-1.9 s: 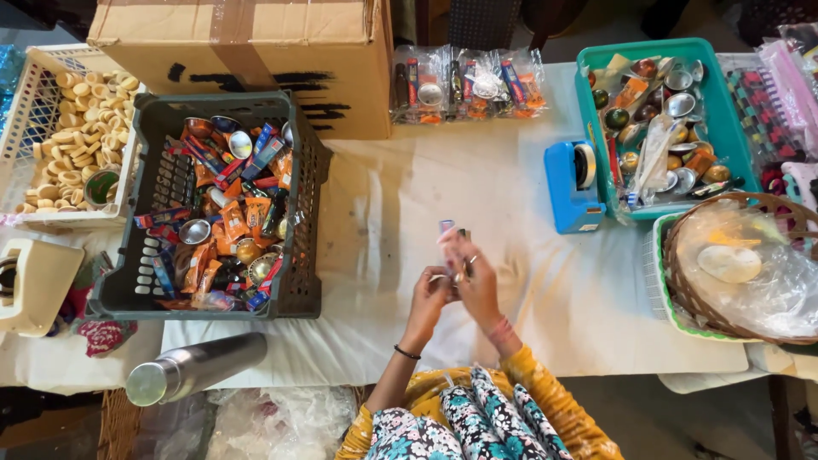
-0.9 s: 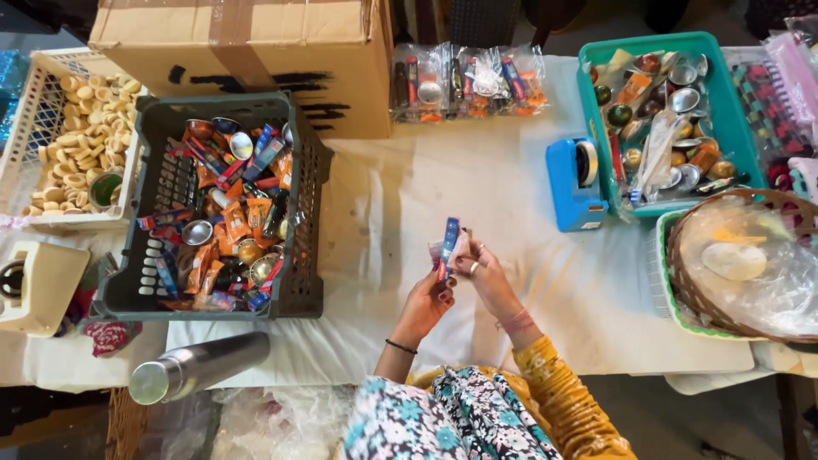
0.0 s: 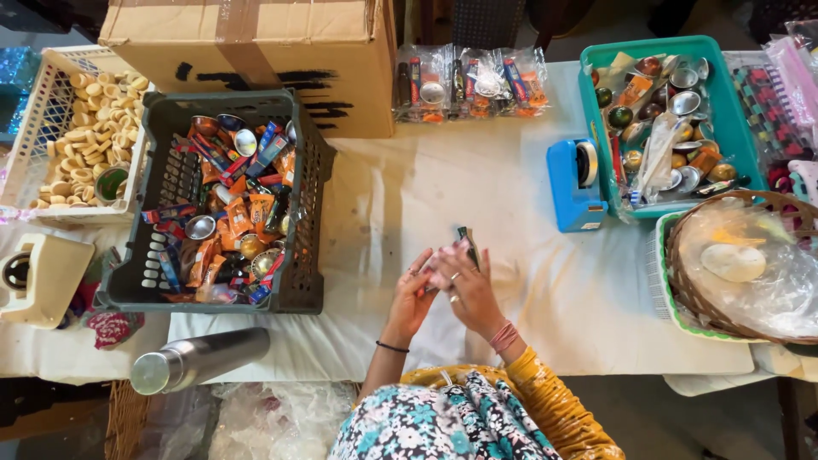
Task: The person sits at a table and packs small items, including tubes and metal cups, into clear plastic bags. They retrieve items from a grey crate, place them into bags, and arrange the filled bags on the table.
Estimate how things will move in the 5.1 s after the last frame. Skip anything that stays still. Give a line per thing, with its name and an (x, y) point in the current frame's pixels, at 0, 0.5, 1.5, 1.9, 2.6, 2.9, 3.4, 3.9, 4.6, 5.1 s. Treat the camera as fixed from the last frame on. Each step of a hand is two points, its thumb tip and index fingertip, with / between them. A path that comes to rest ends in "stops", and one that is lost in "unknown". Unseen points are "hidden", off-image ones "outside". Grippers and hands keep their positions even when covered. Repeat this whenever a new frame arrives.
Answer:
red and blue toothpaste box: (432, 275) (444, 265) (464, 270) (461, 251) (474, 276) (424, 271) (461, 283) (468, 280) (428, 282) (423, 272)
pink wiping cloth: (444, 266) (473, 253) (476, 248) (451, 265) (488, 259) (441, 289) (470, 261) (474, 256) (448, 288) (447, 291)
left hand: (425, 272)/(430, 256) (426, 265)/(429, 245) (445, 279)/(442, 270) (440, 279)/(451, 268) (458, 281)/(464, 279) (428, 271)/(434, 279) (448, 276)/(459, 267) (449, 275)/(456, 277) (434, 275)/(439, 272) (435, 279)/(447, 281)
right hand: (447, 284)/(435, 260) (477, 247)/(464, 235) (479, 252)/(478, 238) (449, 293)/(439, 276) (499, 245)/(479, 241) (445, 291)/(441, 279) (476, 269)/(470, 258) (494, 249)/(479, 249) (461, 297)/(456, 277) (450, 293)/(444, 279)

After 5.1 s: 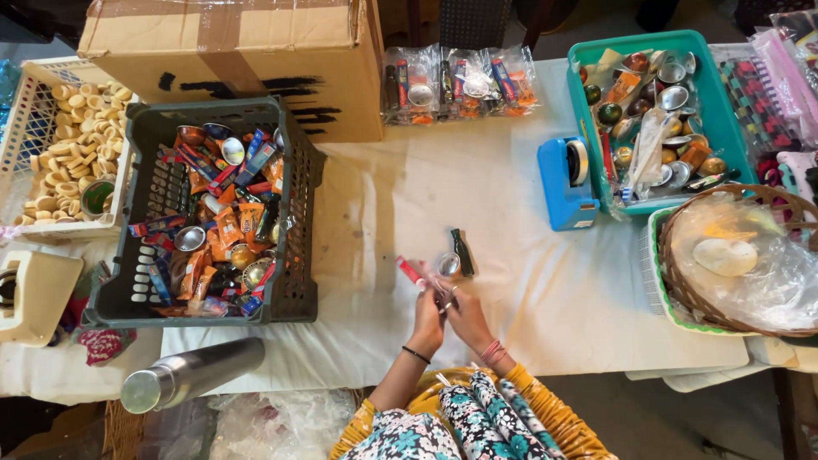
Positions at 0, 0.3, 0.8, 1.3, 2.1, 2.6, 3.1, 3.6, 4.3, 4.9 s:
red and blue toothpaste box: (415, 275) (393, 267) stops
pink wiping cloth: (441, 293) (493, 256) (494, 264) (461, 269) (440, 260) (440, 258) (440, 261) (448, 254) stops
left hand: (429, 280)/(442, 282) (431, 274)/(441, 285) (464, 267)/(448, 249) (477, 286)/(454, 259) (459, 283)/(419, 243) (457, 277)/(421, 240) (443, 272)/(453, 258) (456, 274)/(452, 264) (435, 265)/(438, 249) (434, 266)/(435, 255)
right hand: (444, 294)/(438, 281) (506, 261)/(498, 254) (504, 265)/(499, 256) (472, 282)/(467, 267) (455, 280)/(449, 255) (453, 277)/(446, 266) (455, 269)/(446, 253) (462, 265)/(457, 250) (450, 281)/(447, 257) (454, 273)/(445, 250)

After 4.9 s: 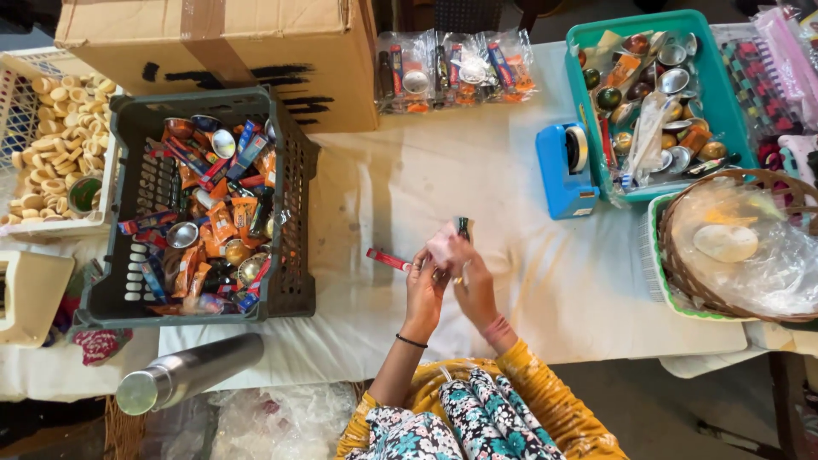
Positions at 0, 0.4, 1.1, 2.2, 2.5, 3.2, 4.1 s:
pink wiping cloth: (444, 245) (463, 266) (427, 260) (470, 245) (479, 272) (469, 261) (495, 233)
small metal cup: hidden (438, 275) (427, 277) (443, 248) stops
small dark green bottle: (463, 231) (463, 231) (463, 231) (473, 256) (454, 262) (478, 277) (498, 244)
left hand: (431, 259)/(432, 248) (418, 260)/(432, 260) (385, 257)/(422, 249) (430, 273)/(430, 268) (467, 281)/(468, 271) (482, 289)/(483, 283) (501, 259)/(464, 224)
right hand: (451, 266)/(443, 243) (456, 269)/(454, 259) (444, 287)/(428, 279) (474, 260)/(476, 246) (486, 275)/(485, 265) (480, 255)/(488, 247) (505, 233)/(485, 237)

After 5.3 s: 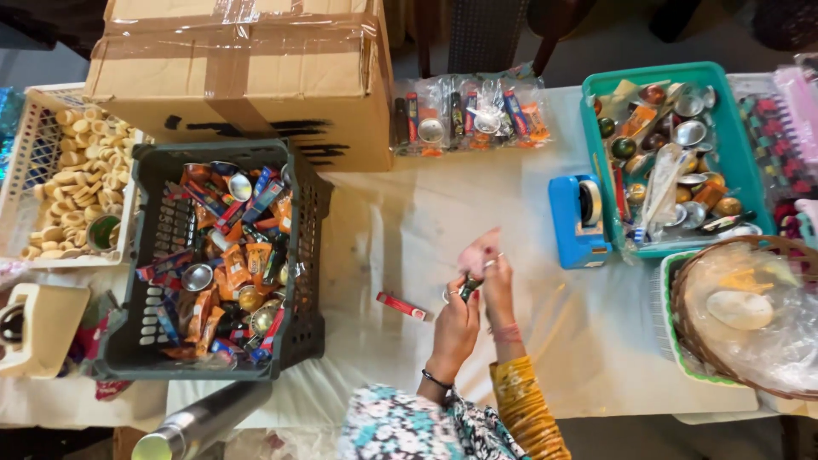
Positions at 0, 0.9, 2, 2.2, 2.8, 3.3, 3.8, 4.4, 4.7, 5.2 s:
pink wiping cloth: (479, 253) (508, 284) (473, 291) (509, 271) (463, 278) (474, 285) (526, 273) (554, 289) stops
small dark green bottle: (468, 289) (497, 326) (445, 279) (484, 299) (457, 255) (463, 272) (471, 280) stops
left hand: (475, 293)/(462, 278) (495, 310)/(496, 330) (453, 281)/(442, 263) (481, 310)/(478, 294) (459, 285)/(431, 271) (433, 302)/(425, 291) (419, 298)/(440, 302) (412, 309)/(402, 291) (407, 304)/(407, 290) (420, 305)/(422, 293)
right hand: (493, 254)/(482, 260) (522, 274)/(498, 269) (481, 282)/(471, 284) (504, 255)/(492, 269) (468, 281)/(458, 273) (473, 287)/(481, 289) (521, 269)/(532, 265) (621, 266)/(627, 262) (693, 310)/(704, 314) (695, 279)/(709, 271)

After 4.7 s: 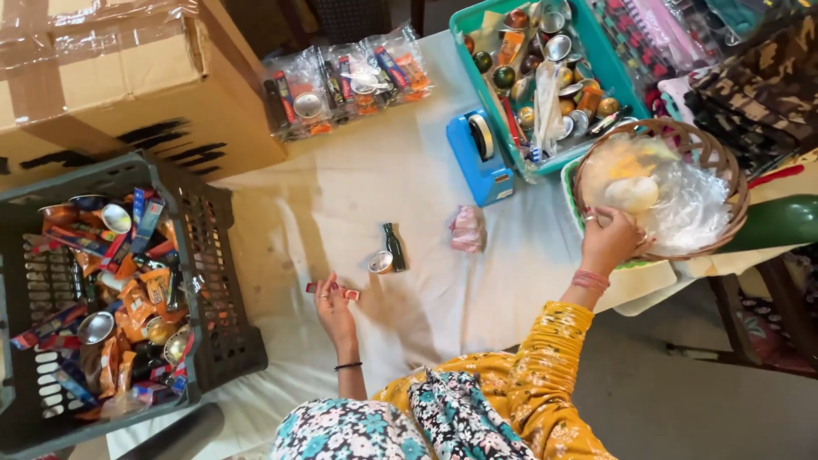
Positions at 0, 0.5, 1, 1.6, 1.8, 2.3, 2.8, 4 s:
small dark green bottle: (394, 247) (394, 247) (394, 247) (394, 247) (394, 247) (394, 247) (394, 247) (414, 213)
clear plastic bag: hidden hidden hidden (635, 171) (617, 167) (406, 259) (365, 256) (361, 273)
left hand: (338, 288)/(335, 275) (348, 284)/(349, 272) (347, 284)/(347, 273) (351, 286)/(349, 274) (350, 282)/(349, 270) (409, 255)/(409, 249) (315, 267)/(313, 264) (350, 273)/(356, 265)
right hand: (587, 209)/(597, 210) (577, 180)/(586, 169) (636, 172)/(635, 168) (642, 172)/(650, 158) (666, 155)/(665, 144) (417, 237)/(417, 235) (395, 239)/(394, 234) (414, 207)/(405, 210)

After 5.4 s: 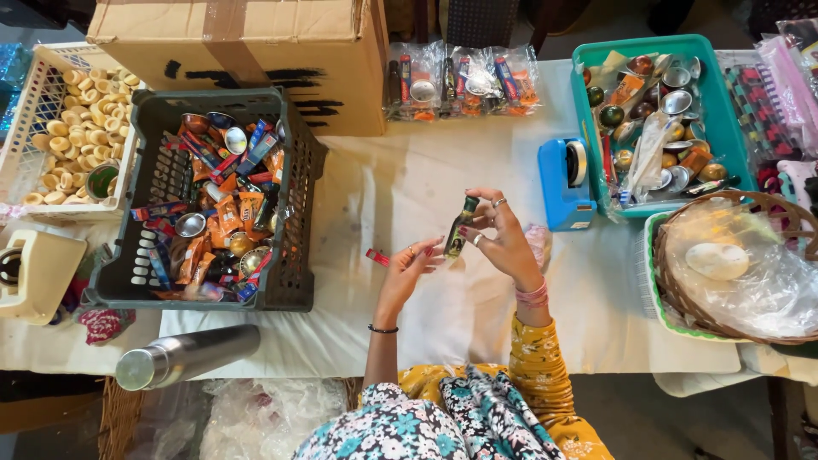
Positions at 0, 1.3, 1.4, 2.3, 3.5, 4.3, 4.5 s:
red and blue toothpaste box: (381, 258) (381, 258) (381, 258) (381, 258) (530, 192) (472, 227) (472, 227)
small dark green bottle: (460, 227) (424, 283) (424, 283) (356, 248) (429, 257) (428, 258) (433, 271)
clear plastic bag: (441, 259) (433, 272) (434, 274) (378, 229) (441, 270) (439, 271) (442, 265)
left hand: (428, 249)/(439, 239) (434, 255)/(423, 229) (430, 249)/(413, 227) (376, 245)/(370, 236) (451, 265)/(446, 263) (449, 266)/(448, 265) (451, 269)/(456, 262)
right hand: (463, 232)/(470, 195) (434, 253)/(428, 242) (434, 249)/(431, 246) (419, 243)/(423, 236) (510, 210)/(518, 188) (467, 242)/(467, 226) (465, 232)/(483, 191)

